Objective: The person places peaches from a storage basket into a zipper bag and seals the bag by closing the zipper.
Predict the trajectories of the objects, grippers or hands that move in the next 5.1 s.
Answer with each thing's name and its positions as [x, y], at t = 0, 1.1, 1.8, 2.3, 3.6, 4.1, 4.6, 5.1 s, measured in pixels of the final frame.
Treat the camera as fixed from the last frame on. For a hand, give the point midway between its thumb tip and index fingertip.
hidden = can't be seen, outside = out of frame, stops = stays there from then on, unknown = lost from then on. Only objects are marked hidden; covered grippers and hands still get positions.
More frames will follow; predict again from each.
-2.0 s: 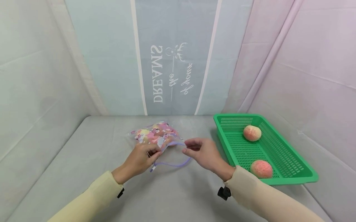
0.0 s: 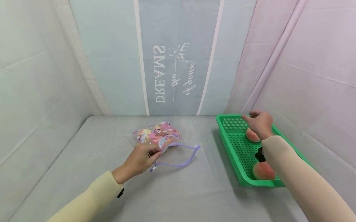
pink and yellow peach: [254, 134] [254, 134] [253, 133] [253, 134] [248, 129] [246, 125] [240, 122] [226, 123]
right hand: [250, 115] [259, 124] [259, 130] [263, 134] [257, 128] [256, 122] [249, 119] [235, 120]

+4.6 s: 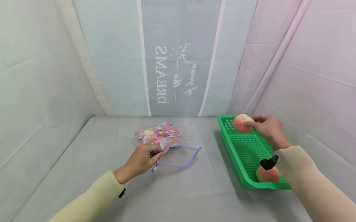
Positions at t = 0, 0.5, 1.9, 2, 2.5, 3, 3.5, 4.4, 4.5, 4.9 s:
pink and yellow peach: [243, 123] [229, 125] [198, 151] [196, 153] [186, 160] [178, 159] [170, 158] stops
right hand: [251, 120] [237, 122] [206, 148] [203, 151] [191, 159] [184, 159] [173, 157] [170, 155] [170, 155] [170, 159]

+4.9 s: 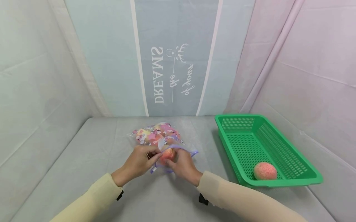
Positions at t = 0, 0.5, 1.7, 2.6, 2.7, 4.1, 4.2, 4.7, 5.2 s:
pink and yellow peach: [265, 171] [265, 171] [265, 171] [265, 171] [265, 171] [265, 171] [265, 171] [266, 172] [261, 164]
right hand: [168, 158] [173, 158] [200, 142] [234, 138] [237, 137] [265, 167] [266, 168] [271, 172] [265, 162]

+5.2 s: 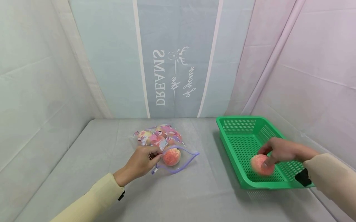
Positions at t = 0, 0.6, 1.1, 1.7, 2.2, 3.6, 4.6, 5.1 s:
pink and yellow peach: [263, 165] [254, 153] [248, 146] [231, 146] [217, 152] [188, 164] [186, 157] [186, 155]
right hand: [266, 163] [259, 151] [254, 143] [238, 144] [223, 150] [193, 167] [192, 159] [192, 159]

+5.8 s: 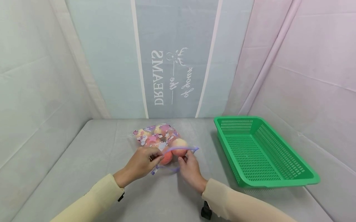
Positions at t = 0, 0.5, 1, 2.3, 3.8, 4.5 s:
left hand: [165, 161] [165, 162] [164, 164] [163, 168] [134, 180] [127, 177]
right hand: [183, 154] [179, 154] [180, 156] [200, 153] [200, 165] [199, 177]

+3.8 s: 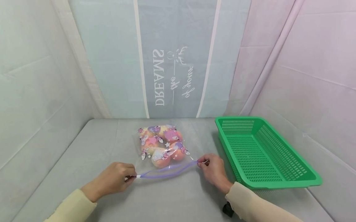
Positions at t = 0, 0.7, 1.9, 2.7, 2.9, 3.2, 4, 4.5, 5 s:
left hand: [134, 180] [128, 177] [129, 180] stops
right hand: [201, 166] [200, 178] [145, 176] [137, 179] [137, 178] [137, 178] [151, 179] [157, 173] [170, 174]

